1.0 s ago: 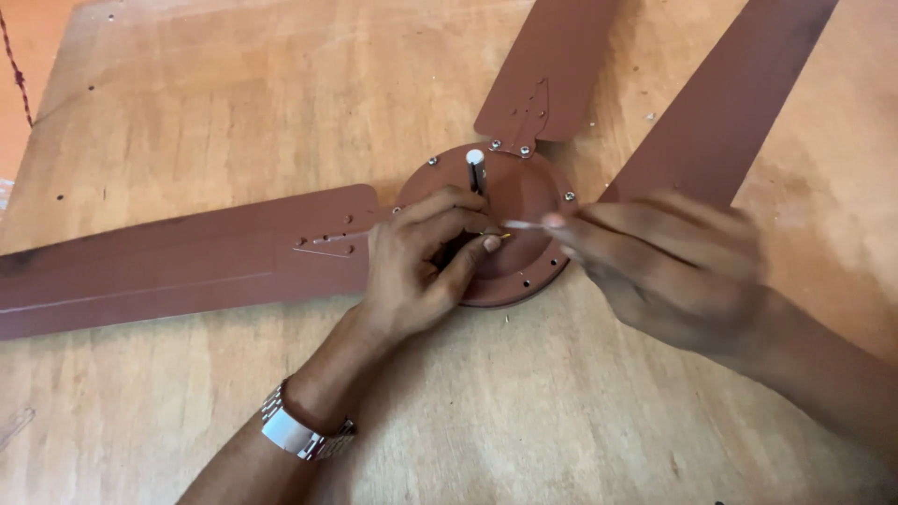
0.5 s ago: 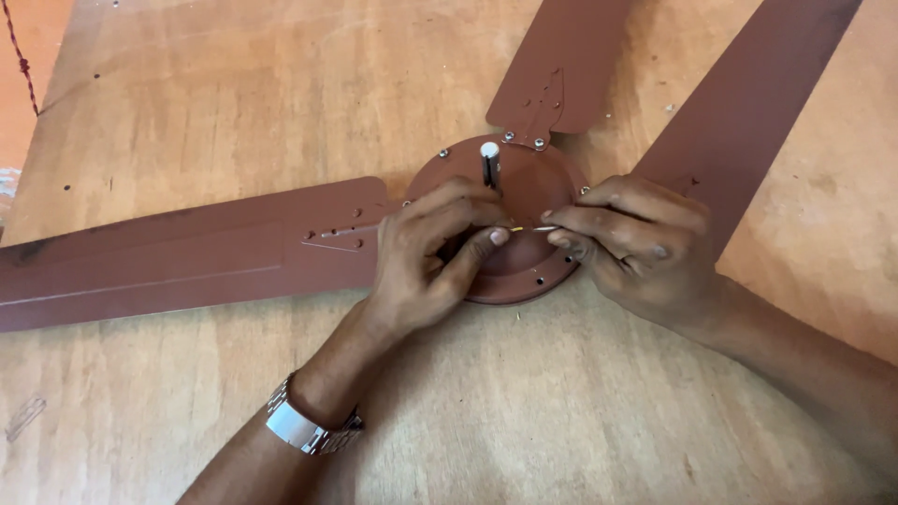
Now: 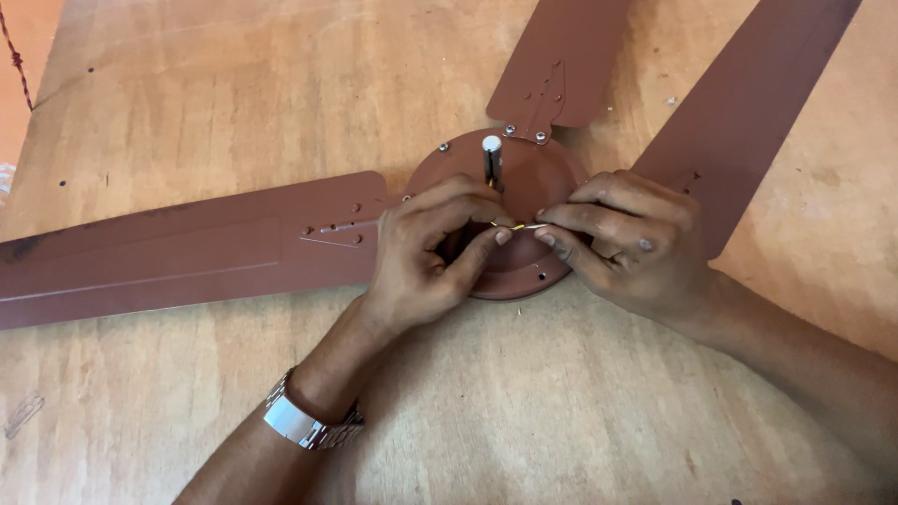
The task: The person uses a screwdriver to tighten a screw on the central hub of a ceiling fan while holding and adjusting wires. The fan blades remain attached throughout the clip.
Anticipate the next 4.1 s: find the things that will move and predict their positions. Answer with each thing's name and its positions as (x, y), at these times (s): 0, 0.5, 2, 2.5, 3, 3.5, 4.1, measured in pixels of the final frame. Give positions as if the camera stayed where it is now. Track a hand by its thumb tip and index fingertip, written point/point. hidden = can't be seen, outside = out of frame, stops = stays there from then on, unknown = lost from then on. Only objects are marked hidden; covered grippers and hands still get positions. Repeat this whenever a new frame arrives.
right hand: (537, 234)/(548, 220) (538, 237)/(543, 221) (545, 239)/(544, 232) (545, 239)/(545, 234) (545, 239)/(541, 233) (558, 236)/(539, 229) (548, 238)/(536, 231)

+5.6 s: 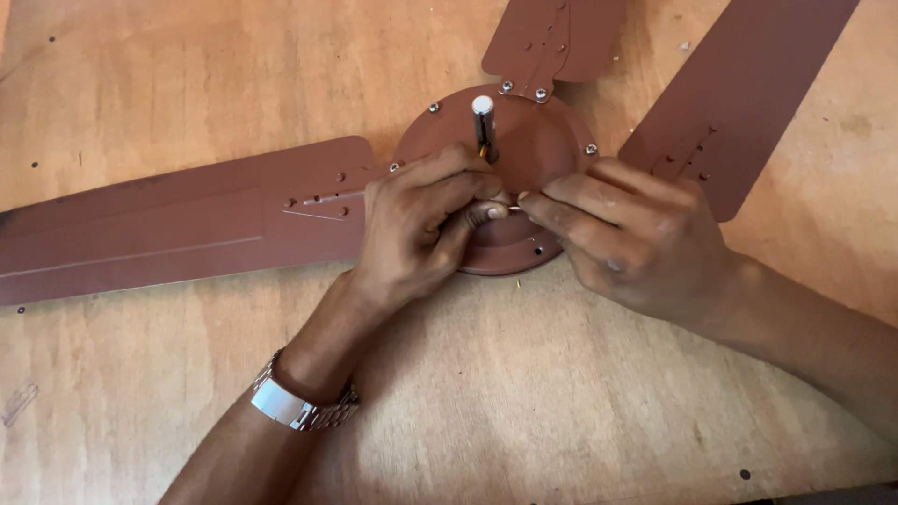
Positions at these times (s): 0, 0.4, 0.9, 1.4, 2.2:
thin yellow wire: (497, 203) (502, 198) (505, 205) (506, 198) (515, 193)
left hand: (489, 200)/(495, 192) (487, 199)/(495, 185) (487, 208)/(503, 196) (496, 196)/(500, 189) (507, 195)/(506, 191)
right hand: (552, 216)/(531, 204) (555, 226)/(529, 191) (565, 247)/(533, 200) (548, 215)/(535, 201) (531, 203)/(541, 195)

